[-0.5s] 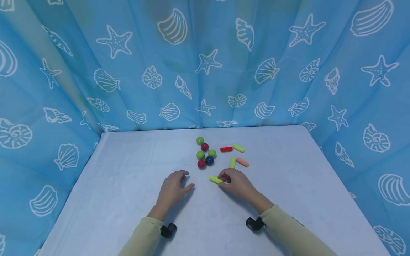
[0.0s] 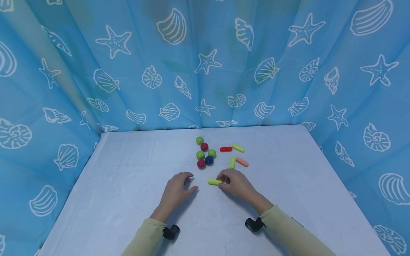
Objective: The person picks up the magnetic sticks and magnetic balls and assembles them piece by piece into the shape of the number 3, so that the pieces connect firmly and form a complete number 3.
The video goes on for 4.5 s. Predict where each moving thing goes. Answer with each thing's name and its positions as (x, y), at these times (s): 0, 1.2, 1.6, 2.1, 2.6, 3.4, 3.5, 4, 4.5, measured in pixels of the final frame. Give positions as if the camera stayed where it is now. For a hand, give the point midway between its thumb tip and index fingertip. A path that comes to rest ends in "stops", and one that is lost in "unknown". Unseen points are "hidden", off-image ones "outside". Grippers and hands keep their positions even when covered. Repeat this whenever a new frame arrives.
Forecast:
yellow-green magnetic stick: (215, 182) (210, 188) (209, 189) (209, 190) (209, 190) (210, 189) (210, 189) (209, 189) hidden
left hand: (199, 180) (208, 186) stops
right hand: (220, 181) (217, 186) (216, 187) (216, 187) (216, 182) (216, 163) (215, 162) (212, 159) (211, 159)

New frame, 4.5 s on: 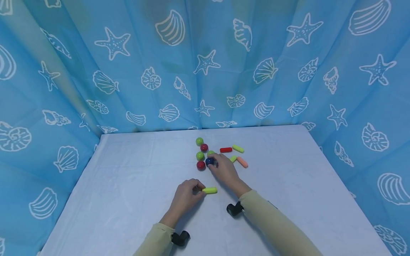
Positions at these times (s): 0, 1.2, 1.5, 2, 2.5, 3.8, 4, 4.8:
dark blue magnetic ball: (209, 162) (215, 171) (217, 175) (219, 180) (220, 184) stops
right hand: (212, 160) (217, 169) (218, 173) (220, 178) (222, 181) stops

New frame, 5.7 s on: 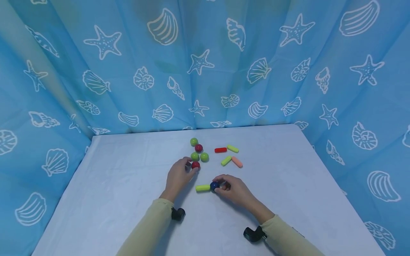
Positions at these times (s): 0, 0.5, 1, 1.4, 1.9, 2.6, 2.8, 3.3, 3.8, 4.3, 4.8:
red magnetic ball: (195, 166) (196, 166) (194, 169) (192, 173) (190, 178) (190, 186) stops
left hand: (199, 164) (201, 164) (198, 167) (197, 171) (195, 177) (194, 184) (195, 185) (195, 185) (196, 185) (196, 185) (200, 183)

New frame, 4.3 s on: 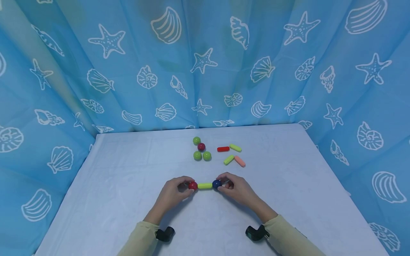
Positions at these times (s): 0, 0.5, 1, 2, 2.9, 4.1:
left hand: (198, 184) (202, 182) (215, 182) (219, 182) stops
right hand: (220, 182) (220, 182) (221, 182) (221, 182) (233, 163) (230, 156)

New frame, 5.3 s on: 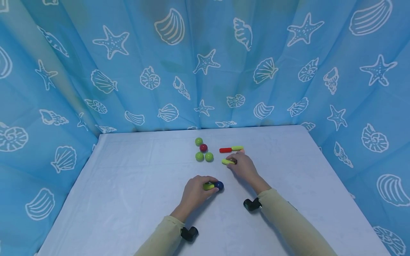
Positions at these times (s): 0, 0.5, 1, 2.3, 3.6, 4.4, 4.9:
yellow-green magnetic stick: (228, 162) (228, 165) (228, 166) (226, 168) (218, 174) stops
right hand: (229, 161) (227, 164) (228, 164) (225, 166) (221, 169) (220, 169) (222, 165)

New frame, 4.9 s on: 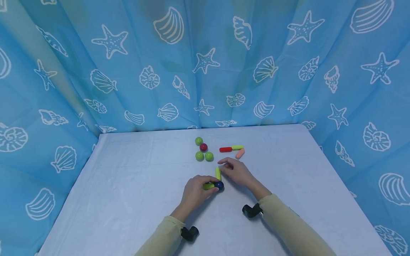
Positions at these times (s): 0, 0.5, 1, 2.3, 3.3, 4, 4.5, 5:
green magnetic ball: (209, 156) (209, 156) (209, 156) (216, 158) (218, 164) stops
right hand: (222, 164) (220, 158) (215, 153) (218, 156) (220, 162) (220, 162) (220, 161) (231, 158)

